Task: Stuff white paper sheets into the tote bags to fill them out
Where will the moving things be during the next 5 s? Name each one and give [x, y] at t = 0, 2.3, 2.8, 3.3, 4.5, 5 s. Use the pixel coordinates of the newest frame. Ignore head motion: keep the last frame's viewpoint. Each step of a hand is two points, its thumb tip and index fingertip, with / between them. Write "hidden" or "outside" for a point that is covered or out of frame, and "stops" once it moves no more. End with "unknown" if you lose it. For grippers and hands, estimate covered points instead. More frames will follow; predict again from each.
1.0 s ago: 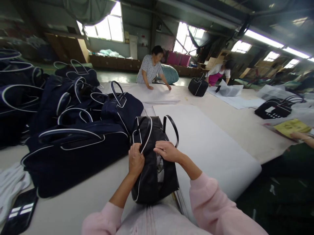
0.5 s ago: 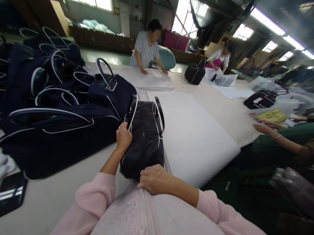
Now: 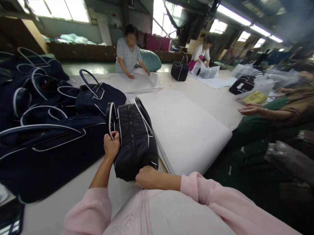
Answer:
black tote bag with white piping: [134, 142] [163, 135] [223, 108] [221, 84] stops
navy tote bag with white piping: [52, 157] [52, 157] [52, 157] [52, 157] hidden [132, 146]
left hand: [117, 134]/[118, 133] [141, 126]/[140, 125] [192, 111]/[188, 114] [167, 119]/[165, 117] unknown

